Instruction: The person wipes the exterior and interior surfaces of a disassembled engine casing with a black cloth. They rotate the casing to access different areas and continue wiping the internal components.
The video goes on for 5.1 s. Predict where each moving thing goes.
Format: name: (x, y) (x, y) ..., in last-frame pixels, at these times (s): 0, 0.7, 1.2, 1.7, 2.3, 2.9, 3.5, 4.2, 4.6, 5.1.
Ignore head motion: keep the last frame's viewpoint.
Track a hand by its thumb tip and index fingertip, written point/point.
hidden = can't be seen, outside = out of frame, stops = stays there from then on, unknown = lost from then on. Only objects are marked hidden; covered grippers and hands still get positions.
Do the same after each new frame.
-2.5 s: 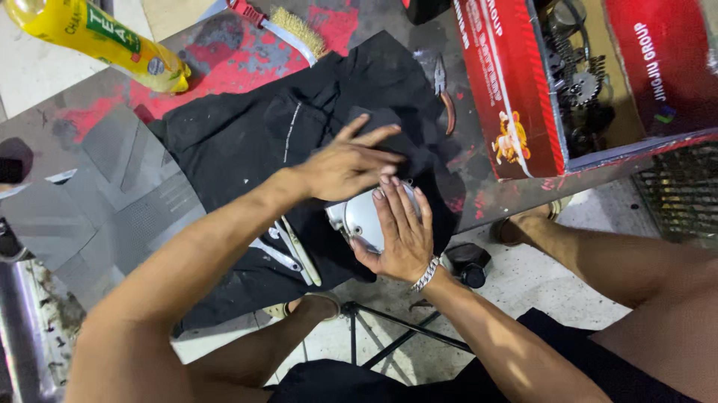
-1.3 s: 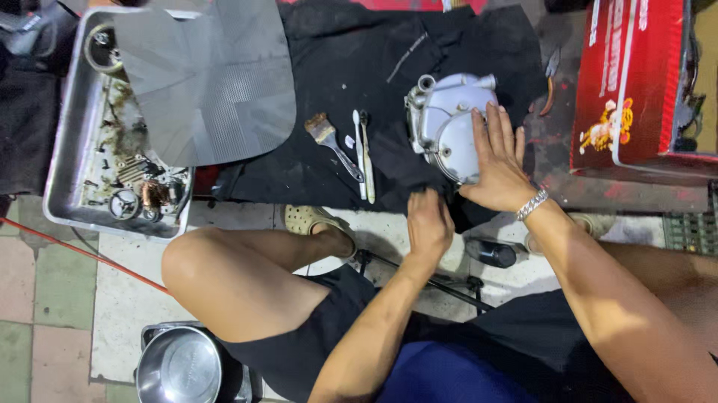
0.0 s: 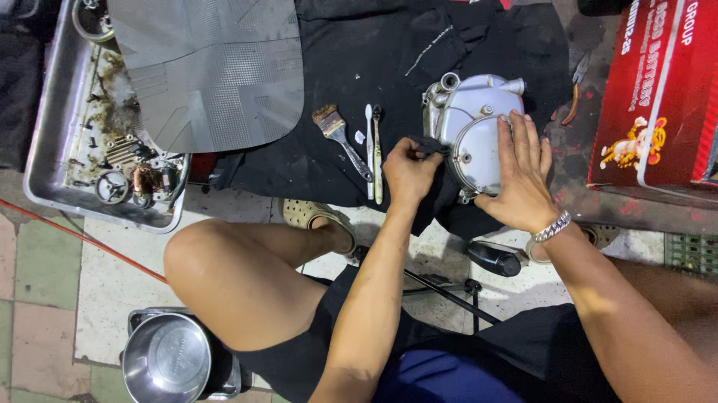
small black wiping cloth: (432, 179) (420, 175) (428, 151) (433, 166) (430, 177) (428, 155) (442, 146) (471, 214) (437, 225) (451, 208)
left hand: (440, 155)/(423, 155) (415, 136)/(396, 135) (438, 104)/(430, 79) (439, 116)/(443, 98) (438, 114)/(439, 110) (433, 105)/(436, 93) (443, 146)/(440, 133) (460, 207)/(463, 187) (424, 187)/(424, 175) (434, 193)/(433, 172)

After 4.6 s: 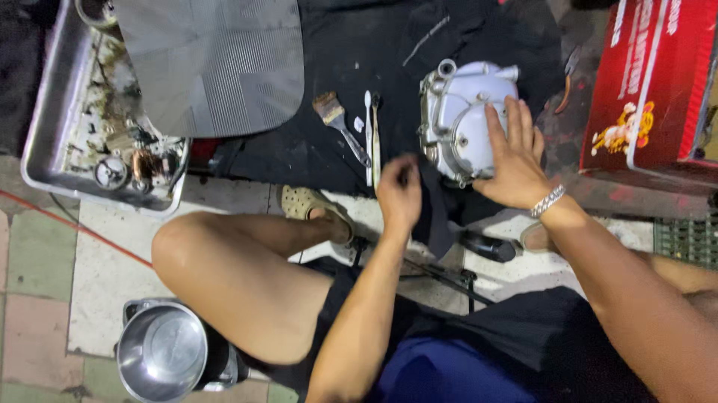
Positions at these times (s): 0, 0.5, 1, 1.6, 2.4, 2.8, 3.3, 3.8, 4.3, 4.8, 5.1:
small black wiping cloth: (432, 207) (445, 192) (428, 193) (424, 191) (431, 187) (429, 193) (429, 196) (434, 178) (423, 139) (413, 141) (409, 139)
left hand: (419, 170)/(419, 159) (428, 177)/(428, 157) (421, 167)/(418, 165) (428, 160)/(420, 156) (423, 148)/(415, 151) (406, 146)/(399, 156) (423, 167)/(410, 166) (434, 143)/(424, 137) (419, 75)/(411, 78) (416, 84)/(408, 80) (418, 85)/(407, 82)
right hand: (476, 188)/(492, 109) (473, 183)/(492, 102) (472, 181)/(489, 103) (470, 177)/(489, 99) (468, 177)/(488, 99) (467, 178)/(488, 100) (464, 180)/(486, 102) (463, 182)/(486, 102) (454, 175)/(486, 98) stops

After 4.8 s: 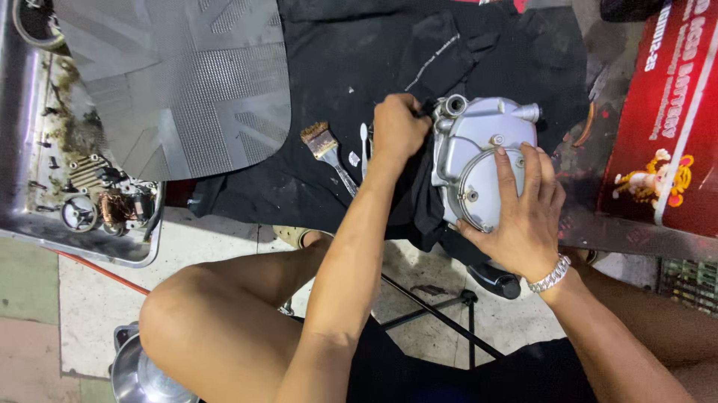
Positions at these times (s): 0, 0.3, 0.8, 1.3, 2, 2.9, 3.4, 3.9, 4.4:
silver engine casing cover: (486, 162) (484, 167) (485, 166) (489, 165) (541, 156) (500, 173) (495, 162) (495, 160) (564, 267)
small black wiping cloth: (417, 179) (413, 176) (408, 169) (412, 163) (365, 171) (386, 154) (385, 148) (383, 168) (604, 242)
left hand: (424, 118)/(415, 111) (426, 119)/(413, 113) (432, 126)/(439, 105) (431, 114)/(453, 91) (340, 125)/(328, 117) (371, 131)/(364, 123) (370, 129)/(365, 120) (364, 129)/(357, 115) (612, 209)/(636, 171)
right hand: (462, 228)/(500, 153) (462, 229)/(502, 153) (461, 229)/(502, 158) (462, 227)/(506, 154) (550, 215)/(593, 141) (553, 197)/(520, 164) (543, 198)/(503, 166) (529, 212)/(493, 201) (661, 222)/(613, 194)

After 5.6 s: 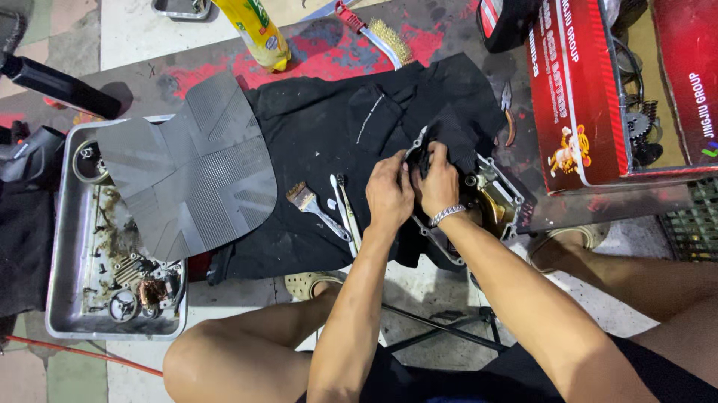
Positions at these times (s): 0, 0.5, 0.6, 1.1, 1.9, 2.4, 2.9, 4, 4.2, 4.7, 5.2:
silver engine casing cover: (471, 201) (457, 194) (454, 194) (459, 190) (468, 198) (467, 200) (466, 199) (454, 200) (450, 202) (450, 202) (440, 212)
small black wiping cloth: (440, 146) (429, 210) (433, 208) (423, 173) (426, 162) (423, 173) (423, 174) (423, 206) (450, 211) (438, 189) (456, 190)
left hand: (404, 166)/(404, 152) (399, 169)/(399, 157) (397, 173)/(396, 162) (394, 171)/(393, 166) (400, 175)/(399, 168) (401, 176)/(401, 168) (403, 177)/(402, 168) (399, 175)/(393, 163) (448, 193)/(440, 172) (393, 144)/(387, 146) (460, 183)/(449, 178)
right hand: (416, 165)/(431, 147) (429, 208)/(443, 208) (440, 225)/(463, 213) (407, 162)/(415, 142) (426, 153)/(431, 139) (425, 144)/(428, 150) (427, 142)/(428, 147) (436, 223)/(445, 217) (452, 215)/(449, 203) (491, 212)/(496, 192) (491, 206)/(496, 184)

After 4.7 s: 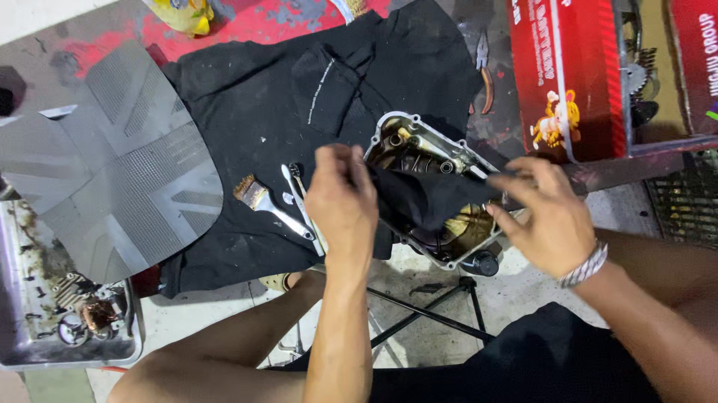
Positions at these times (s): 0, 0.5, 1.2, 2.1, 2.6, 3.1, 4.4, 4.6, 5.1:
silver engine casing cover: (433, 188) (426, 200) (424, 203) (425, 212) (421, 214) (420, 211) (420, 214) (418, 214) (423, 209)
small black wiping cloth: (421, 199) (443, 178) (433, 172) (431, 200) (444, 207) (447, 203) (444, 215) (441, 217) (453, 213)
left hand: (359, 148)/(351, 151) (446, 169)/(433, 163) (455, 190)/(463, 175) (418, 181)/(407, 173) (444, 185)/(426, 175) (448, 183)/(428, 181) (445, 185)/(435, 189) (449, 186)/(428, 186) (452, 183)/(437, 191)
right hand: (486, 210)/(490, 183) (485, 200)/(489, 173) (503, 194)/(507, 168) (490, 198)/(491, 173) (486, 203)/(486, 177) (482, 204)/(485, 180) (479, 204)/(483, 181) (481, 203)/(485, 180) (484, 202)/(489, 181)

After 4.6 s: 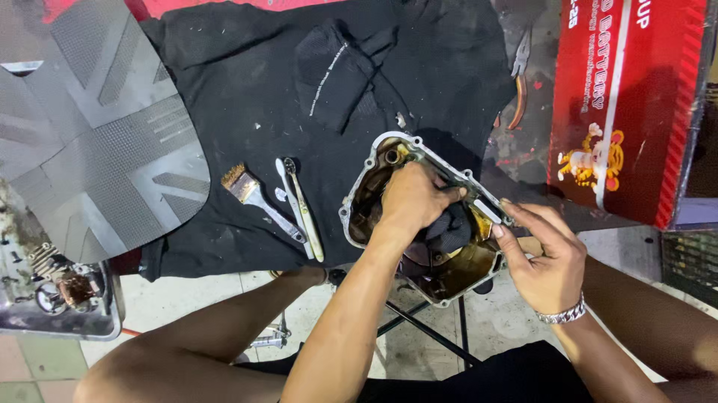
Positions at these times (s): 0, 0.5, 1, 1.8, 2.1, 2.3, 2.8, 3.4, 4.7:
silver engine casing cover: (424, 218) (429, 215) (430, 216) (439, 210) (439, 222) (438, 230) (433, 226) (435, 230) (444, 226)
small black wiping cloth: (449, 227) (463, 225) (450, 228) (449, 215) (465, 218) (446, 221) (448, 218) (432, 221) (472, 213)
left hand: (464, 195)/(439, 189) (468, 193)/(449, 196) (460, 198)/(442, 194) (482, 263)/(494, 236) (457, 251)/(480, 241) (440, 270)/(440, 261) (483, 234)/(462, 219) (496, 214)/(479, 207) (450, 188)/(437, 194)
right hand: (498, 227)/(509, 202) (502, 228)/(514, 205) (502, 229)/(514, 206) (513, 229)/(521, 206) (517, 228)/(525, 206) (510, 225)/(516, 200) (503, 221)/(508, 197) (506, 217)/(509, 193) (512, 216)/(514, 194)

